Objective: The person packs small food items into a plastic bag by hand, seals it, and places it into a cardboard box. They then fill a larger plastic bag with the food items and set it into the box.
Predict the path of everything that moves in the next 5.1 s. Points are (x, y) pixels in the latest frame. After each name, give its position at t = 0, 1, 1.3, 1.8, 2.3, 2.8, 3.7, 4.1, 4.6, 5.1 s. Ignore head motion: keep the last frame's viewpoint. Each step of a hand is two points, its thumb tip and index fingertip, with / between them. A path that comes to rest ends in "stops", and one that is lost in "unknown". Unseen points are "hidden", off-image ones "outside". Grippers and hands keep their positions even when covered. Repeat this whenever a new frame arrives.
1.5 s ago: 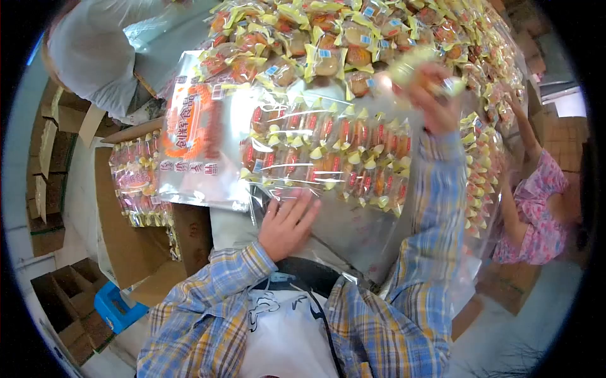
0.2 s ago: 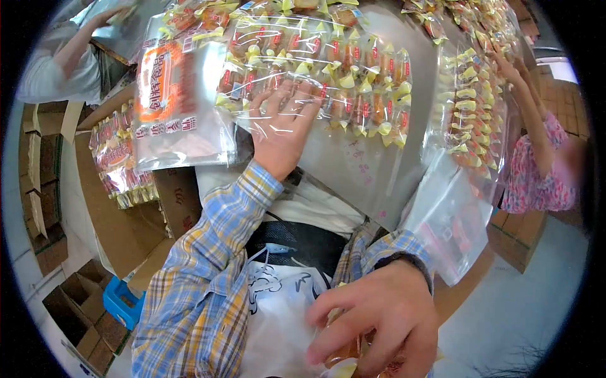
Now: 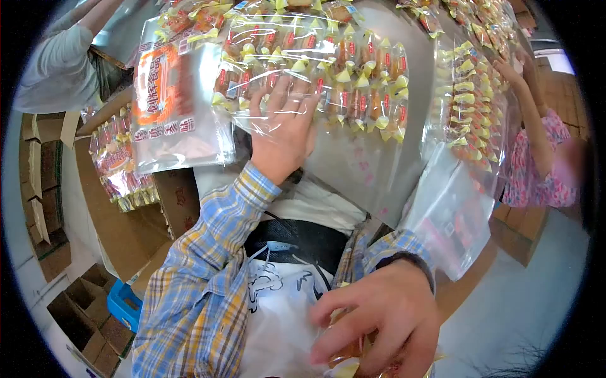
yellow-edged wrapped cake: hidden (436, 165) (422, 153) (419, 155) (421, 155) (449, 164) (318, 173) (346, 172) (334, 135) (331, 122)
pair of yellow-edged wrapped cakes: (350, 357) (428, 138) (420, 130) (418, 131) (419, 128) (416, 134) (418, 139) stops
left hand: (309, 120)/(319, 96) (318, 116)/(320, 87) (301, 115)/(303, 85) (306, 120)/(313, 94) (311, 114)/(311, 94) (312, 116)/(314, 93) (331, 127)/(321, 79) (330, 123)/(316, 78) (312, 117)/(315, 83) (306, 110)/(314, 85)
right hand: outside (413, 149)/(434, 141) (400, 140)/(424, 132) (398, 140)/(424, 133) (402, 137)/(428, 132) (423, 141)/(457, 153) (310, 189)/(335, 140) (336, 184)/(353, 145) (320, 138)/(348, 111) (321, 138)/(329, 125)

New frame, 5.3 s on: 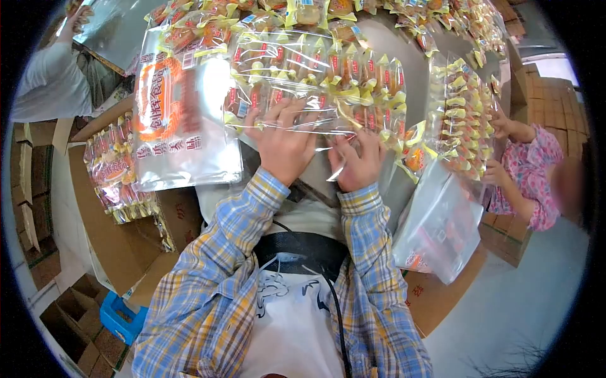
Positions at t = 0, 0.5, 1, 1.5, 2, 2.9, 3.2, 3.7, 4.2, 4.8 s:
clear plastic bag with rows of wrapped cakes: (315, 109) (314, 105) (319, 108) (314, 107) (313, 106) (316, 105) (317, 103) (317, 103) (326, 106) (291, 101)
pair of yellow-edged wrapped cakes: (414, 152) (414, 152) (414, 152) (414, 152) (414, 152) (414, 152) (414, 152) (414, 152) (414, 152) (434, 132)
left hand: (310, 131)/(317, 112) (308, 127)/(314, 104) (318, 134)/(313, 104) (328, 131)/(324, 106) (321, 132)/(330, 108) (344, 124)/(349, 100) (341, 122)/(350, 99) (318, 125)/(331, 100) (312, 174)/(323, 156) (240, 221)/(239, 217)
right hand: (329, 146)/(336, 136) (324, 132)/(325, 102) (328, 125)/(332, 93) (349, 123)/(350, 96) (348, 127)/(354, 108) (361, 126)/(367, 97) (352, 123)/(362, 93) (334, 123)/(353, 90) (346, 210)/(347, 197) (424, 122)/(442, 120)

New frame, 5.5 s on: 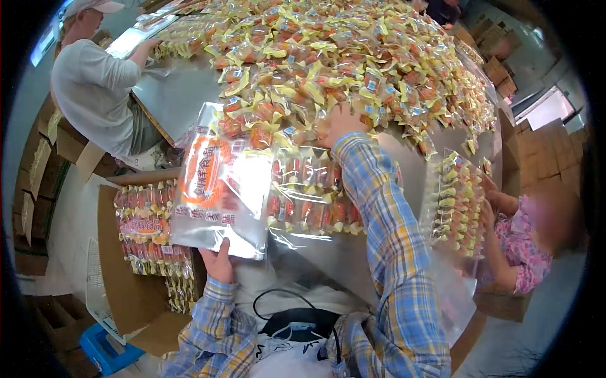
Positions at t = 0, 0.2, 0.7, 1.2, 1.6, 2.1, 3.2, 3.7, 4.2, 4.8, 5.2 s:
clear plastic bag with rows of wrapped cakes: (317, 214) (317, 214) (317, 214) (317, 214) (317, 214) (317, 214) (351, 228) (353, 224) (353, 215) (342, 221) (338, 223)
stack of printed plastic bags: (225, 187) (228, 172) (226, 178) stops
handful of yellow-edged wrapped cakes: hidden hidden (348, 118) (388, 108) (419, 127) (419, 260) (364, 262) (332, 265) (334, 248) (328, 253) (333, 257)
left hand: (224, 239)/(211, 228) (232, 219)/(223, 209) (232, 240)/(231, 235) (234, 252)/(233, 246) (260, 263)/(241, 236) (312, 274)/(292, 223) (316, 271)/(314, 262) (306, 271)/(296, 255) (302, 270)/(301, 259) (305, 275)/(292, 253) (314, 279)/(299, 262)
right hand: (316, 142)/(339, 110) (329, 141)/(343, 105) (346, 135)/(360, 105) (392, 110)/(384, 107) (428, 127)/(412, 123) (426, 265)/(407, 240) (366, 270)/(373, 243) (342, 279)/(339, 241) (344, 256)/(346, 223) (322, 272)/(339, 240) (332, 272)/(345, 242)

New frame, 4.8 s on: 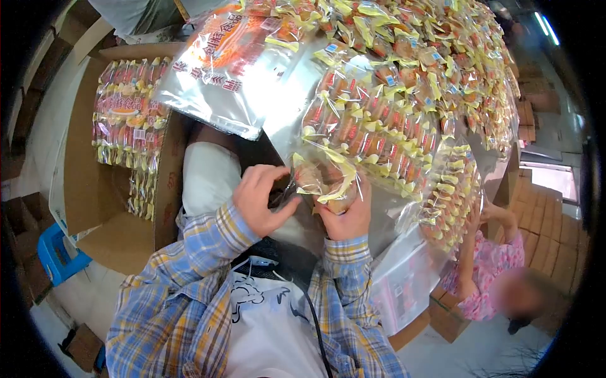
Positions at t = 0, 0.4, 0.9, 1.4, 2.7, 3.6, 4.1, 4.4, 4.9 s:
handful of yellow-edged wrapped cakes: (327, 180) (329, 187) (337, 189) (330, 192) (326, 186) (328, 187) (324, 184) (318, 182) (321, 177)
left hand: (293, 197)/(289, 164) (302, 205)/(292, 178) (293, 202)/(290, 189) (300, 199)/(302, 183) (291, 191)/(300, 174) (303, 197)/(319, 172) (298, 193)/(315, 171) (287, 188)/(274, 164) (285, 181)/(275, 170)
right hand: (313, 199)/(343, 170) (322, 204)/(346, 175) (362, 193)/(363, 179) (327, 211)/(345, 196) (308, 202)/(336, 164) (324, 209)/(326, 173) (322, 199)/(337, 174) (329, 192)/(342, 175) (319, 189)/(339, 168)

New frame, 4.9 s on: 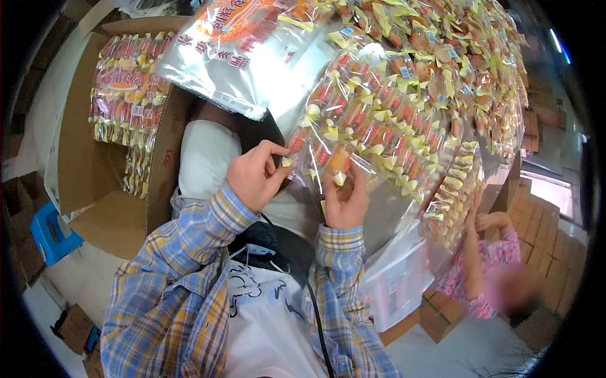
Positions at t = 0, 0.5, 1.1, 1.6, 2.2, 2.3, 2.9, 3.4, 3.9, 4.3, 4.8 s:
clear plastic bag with rows of wrapped cakes: (371, 132) (372, 133) (371, 133) (369, 130) (374, 135) (374, 135) (373, 132) (382, 134) (381, 140) (379, 135) (369, 125)
handful of yellow-edged wrapped cakes: (328, 165) (329, 169) (336, 175) (333, 172) (335, 176) (333, 173) (335, 169) (337, 164) (333, 160) stops
left hand: (289, 167)/(280, 154) (317, 224)/(335, 210) (321, 196)/(338, 181) (323, 201)/(345, 182) (322, 209)/(345, 184) (321, 205)/(344, 180) (327, 204)/(349, 181) (336, 196)/(354, 182) (346, 207)/(361, 194) (345, 205)/(372, 187) (342, 199)/(367, 188)
right hand: (324, 178)/(346, 157) (340, 191)/(353, 164) (355, 216)/(373, 168) (349, 198)/(371, 184) (364, 205)/(368, 184) (353, 196)/(368, 180) (359, 200)/(382, 190) (350, 197)/(377, 182) (360, 218)/(373, 206) (452, 152)/(481, 142) (440, 97)/(455, 70)

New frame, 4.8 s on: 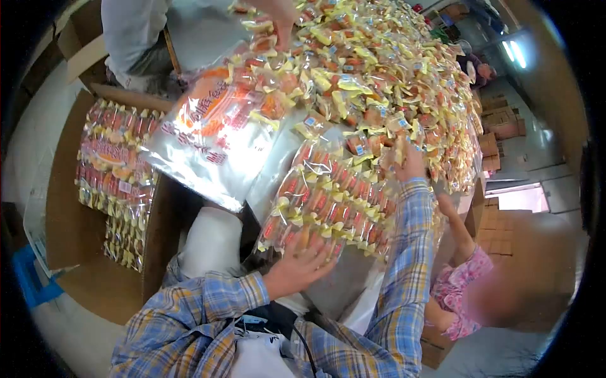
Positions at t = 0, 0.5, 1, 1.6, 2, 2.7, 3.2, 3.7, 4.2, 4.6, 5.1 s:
clear plastic bag with rows of wrapped cakes: (333, 208) (333, 208) (333, 208) (333, 208) (333, 208) (333, 208) (333, 208) (339, 212) (342, 215) stops
handful of yellow-edged wrapped cakes: hidden (381, 149) (376, 147) (380, 148) (394, 151) (388, 151) (394, 137) (345, 316) (346, 285) (351, 288) (353, 293)
left hand: (314, 269)/(333, 258) (315, 272)/(331, 259) (318, 270)/(331, 259) (315, 270)/(333, 259) (316, 270)/(333, 258) (315, 266)/(333, 259) (315, 265)/(332, 259) (322, 274)/(340, 255) (325, 272)/(342, 255) (331, 272)/(348, 262) (333, 277)/(343, 271)
right hand: (393, 164)/(404, 137) (374, 168)/(390, 145) (369, 147)/(377, 140) (369, 149)/(382, 141) (390, 153)/(398, 147) (385, 155)/(388, 146) (383, 145)/(391, 133) (343, 336)/(348, 310) (336, 301)/(349, 271) (347, 303)/(355, 265) (345, 303)/(359, 280)

